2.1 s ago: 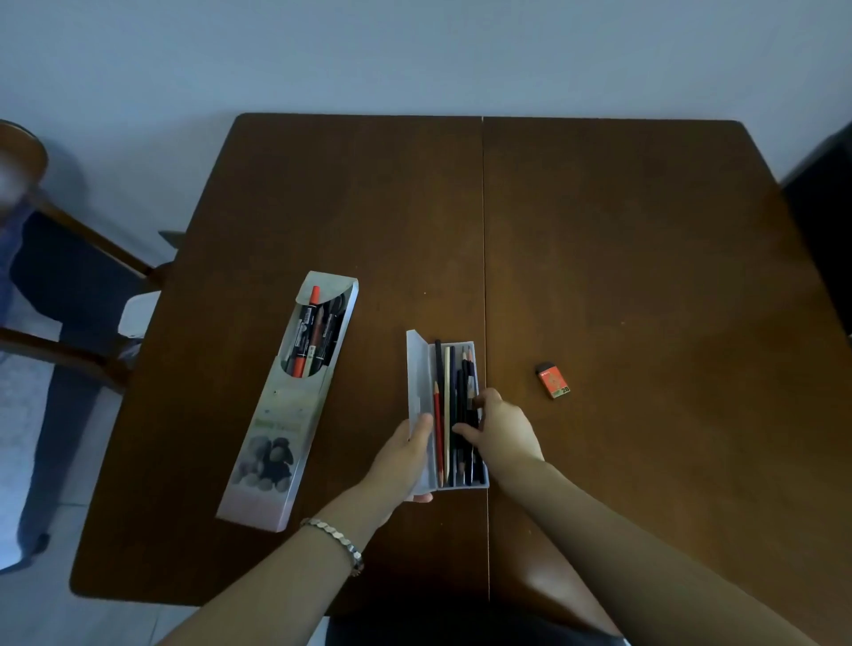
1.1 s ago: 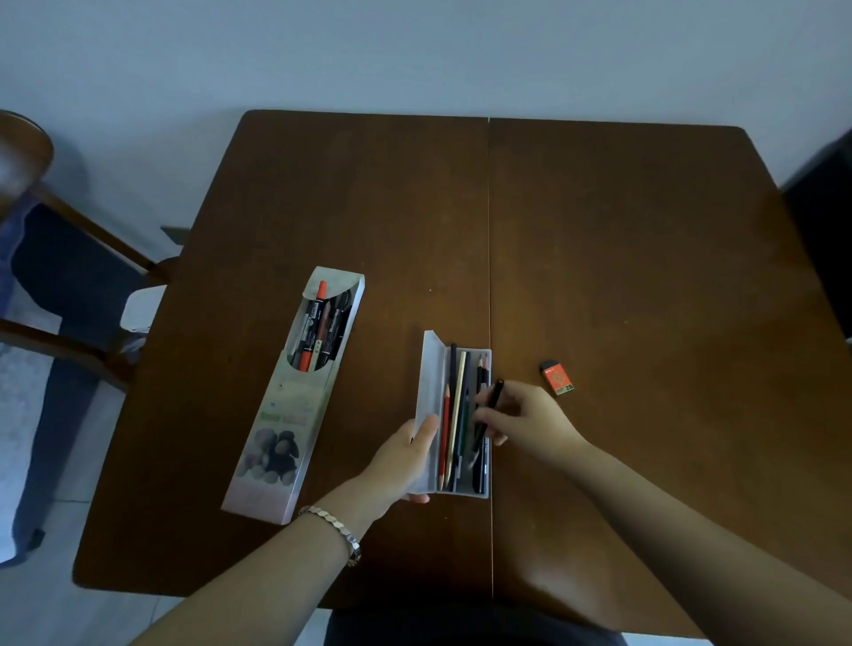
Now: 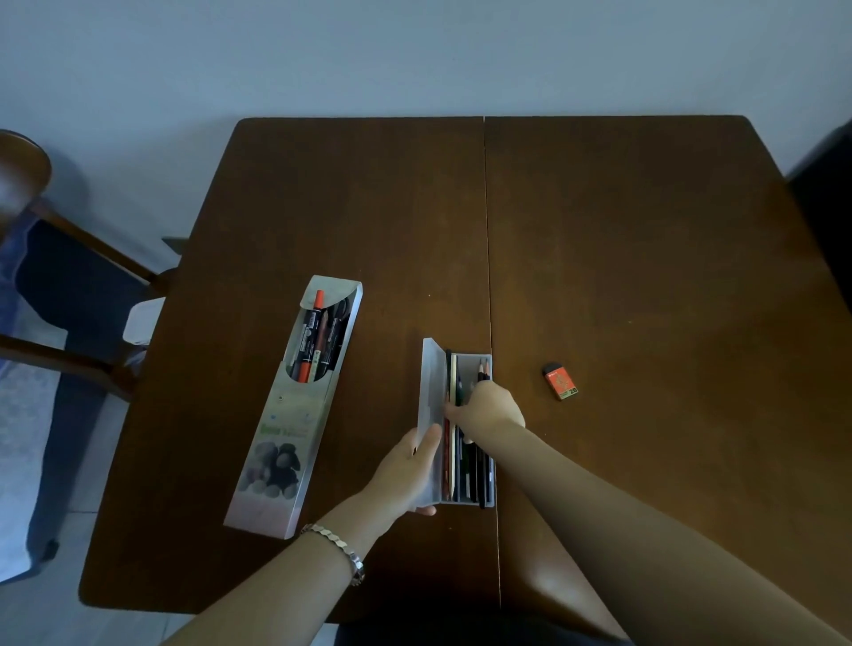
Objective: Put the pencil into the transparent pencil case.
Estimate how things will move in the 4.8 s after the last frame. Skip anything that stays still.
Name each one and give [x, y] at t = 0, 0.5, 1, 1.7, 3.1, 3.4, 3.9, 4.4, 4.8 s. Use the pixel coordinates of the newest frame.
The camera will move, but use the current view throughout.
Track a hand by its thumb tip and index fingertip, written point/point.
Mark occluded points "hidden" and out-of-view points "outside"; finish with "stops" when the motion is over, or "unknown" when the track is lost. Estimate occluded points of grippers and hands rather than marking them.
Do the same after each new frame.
black pencil: hidden hidden [554, 361] [478, 403] hidden hidden hidden hidden hidden
cream pencil: [453, 424] [464, 430] [579, 373] [487, 404] stops
long dark blue pencil: [449, 386] [449, 386] [449, 386] [449, 386] [449, 386] [449, 386] [449, 386] [449, 394] [471, 410]
black pencil with silver cap: [483, 466] [483, 466] [483, 466] [483, 466] [462, 434] [455, 435] stops
right hand: [449, 402]/[466, 413] [450, 410]/[463, 420] [536, 359]/[523, 360] [496, 488]/[482, 436] [458, 439]/[463, 437] [461, 425]/[459, 417] [464, 419]/[469, 410] [452, 378]/[451, 393] [479, 364]/[484, 378]

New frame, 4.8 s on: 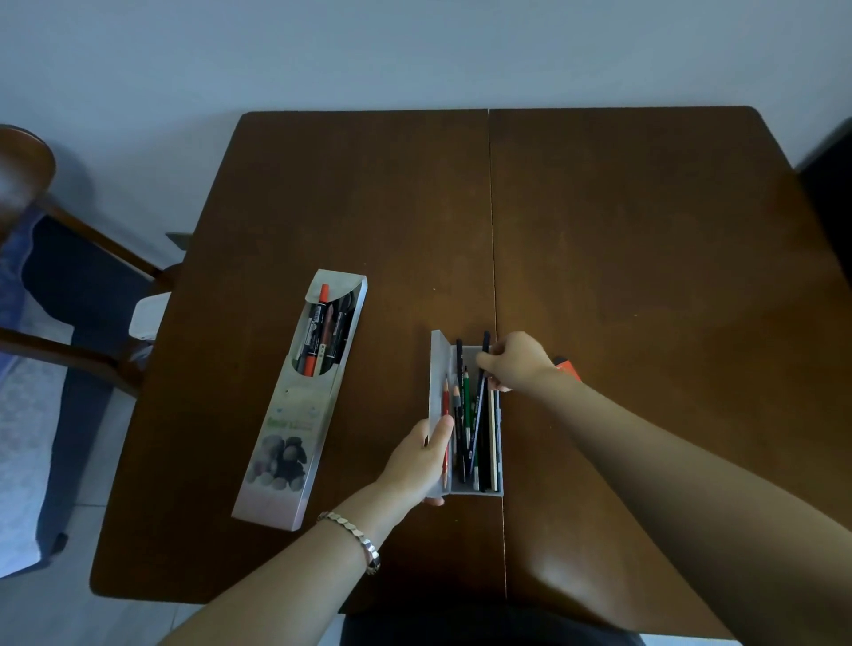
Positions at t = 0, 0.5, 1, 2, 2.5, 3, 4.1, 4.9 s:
red pencil: [446, 420] [446, 420] [446, 420] [446, 420] [446, 420] [446, 420] [446, 420] [460, 438]
right hand: [484, 358]/[489, 372] [479, 374]/[489, 383] [448, 389]/[452, 370] [449, 442]/[453, 442] [466, 460]/[441, 441] [464, 370]/[461, 385] [460, 448]/[436, 420] [455, 419]/[466, 420]

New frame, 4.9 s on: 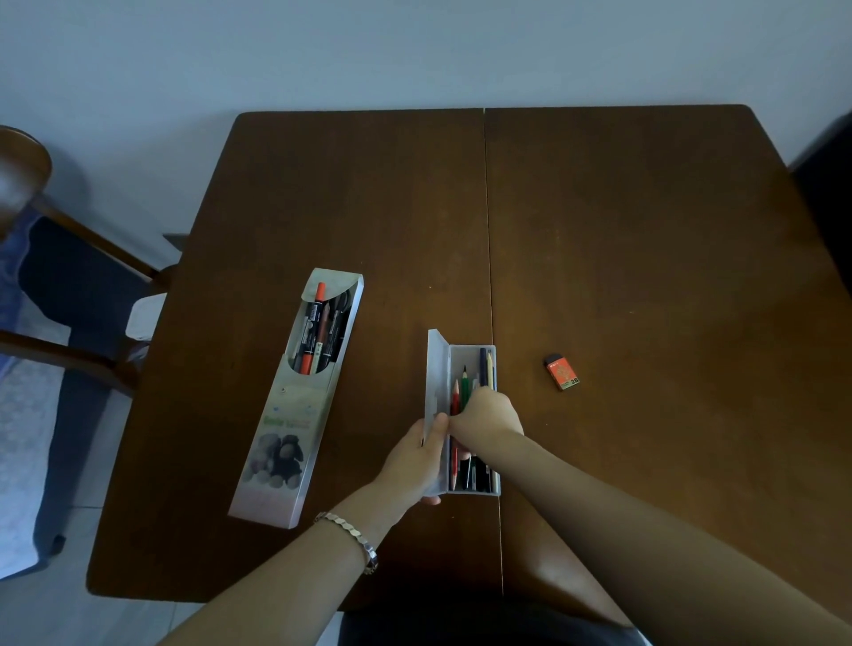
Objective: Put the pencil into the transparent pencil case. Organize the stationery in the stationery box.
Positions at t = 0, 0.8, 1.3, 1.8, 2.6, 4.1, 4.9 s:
orange eraser: [560, 372] [560, 372] [560, 372] [523, 367] [467, 360] [466, 366] hidden
left hand: [442, 408]/[440, 411] [443, 412]/[431, 410] [443, 411]/[432, 409] [448, 412]/[436, 412] [449, 414]/[437, 415] [452, 413]/[442, 410] [490, 451]/[451, 380]
right hand: [451, 416]/[462, 417] [473, 376]/[469, 365] [472, 395]/[465, 383] [508, 359]/[506, 341] [484, 362]/[479, 357] [490, 360]/[488, 354] [493, 402]/[499, 403]

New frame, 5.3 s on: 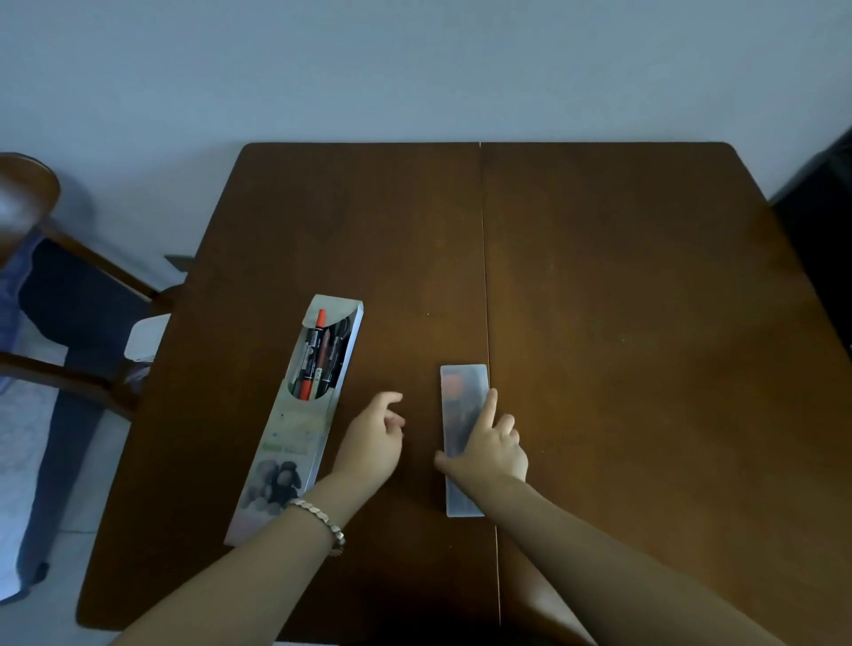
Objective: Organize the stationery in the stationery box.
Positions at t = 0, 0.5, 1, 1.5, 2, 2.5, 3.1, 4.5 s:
transparent pencil case: [466, 437] [419, 329] stops
long printed stationery box: [298, 421] [294, 412] [315, 423] [424, 490] [446, 497] stops
black-handled scissors: hidden hidden hidden hidden [537, 475] [537, 475] [600, 457] [424, 504]
left hand: [391, 417]/[399, 387] [342, 387]/[329, 353] [354, 404]/[307, 379] [473, 517]/[463, 436] [474, 523]/[469, 437] [471, 520]/[482, 442] [473, 526]/[481, 442] [444, 523]/[427, 458]
right hand: [433, 449]/[496, 383] [396, 327]/[442, 285] [458, 378]/[466, 342] [559, 461]/[565, 425] [611, 468]/[600, 469] [589, 471]/[571, 444] [651, 467]/[633, 440] [510, 493]/[492, 471]

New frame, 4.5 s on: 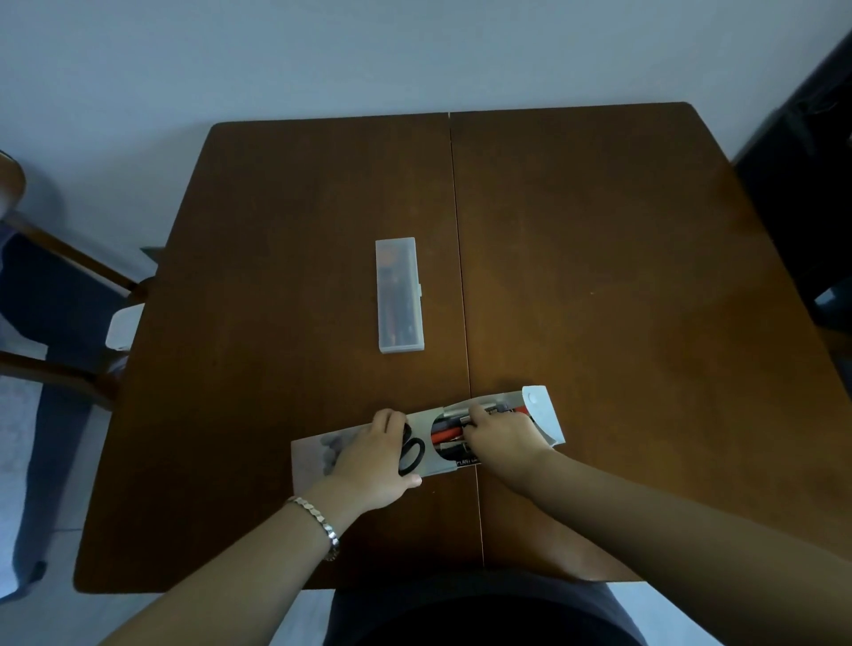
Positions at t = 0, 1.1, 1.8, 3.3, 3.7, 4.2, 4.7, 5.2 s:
black marker with orange caps: [473, 425] [473, 425] [473, 425] [500, 416] [477, 425] [480, 432] [483, 440] [483, 440]
brown pen: hidden [500, 428] [483, 435] [476, 439] stops
white translucent pen: hidden hidden hidden hidden hidden hidden [517, 379] [497, 407]
right hand: [487, 438]/[471, 421] [520, 409]/[515, 415] [506, 432]/[510, 410] [519, 401]/[527, 383] [516, 397]/[508, 404] [457, 423]/[446, 406] [526, 397]/[524, 392] [509, 397]/[509, 393]

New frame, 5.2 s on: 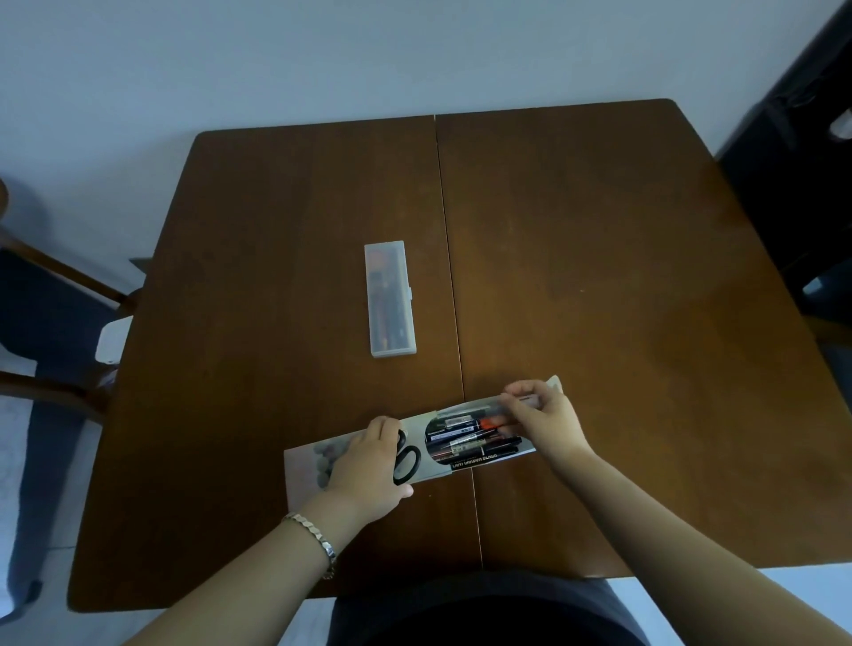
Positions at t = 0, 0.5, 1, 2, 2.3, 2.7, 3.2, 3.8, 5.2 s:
black-handled scissors: [403, 461] [424, 481] [445, 474] [440, 479] [438, 477] [439, 479] [440, 478] [442, 477] [445, 485]
white translucent pen: [490, 408] [478, 412] [466, 416] [466, 416] [466, 416] hidden hidden hidden hidden
black and silver pen: hidden hidden [477, 418] [533, 382] [540, 411] [466, 421] stops
dark pen with gray cap: hidden hidden hidden [481, 439] [481, 439] [481, 439] [481, 439] [481, 439] [561, 396]
left hand: [417, 479]/[402, 420] [434, 474]/[444, 422] [439, 463]/[457, 423] [436, 464]/[456, 428] [441, 466]/[456, 426] [440, 466]/[457, 421] [433, 458]/[458, 418] [435, 465]/[459, 423] [448, 471]/[467, 439]
right hand: [502, 397]/[502, 393] [458, 429]/[448, 429] [513, 408]/[504, 416] [560, 353]/[547, 361] [515, 401]/[512, 412] [479, 429]/[460, 414] [504, 426]/[488, 420] [499, 428]/[483, 411] [563, 384]/[580, 372]

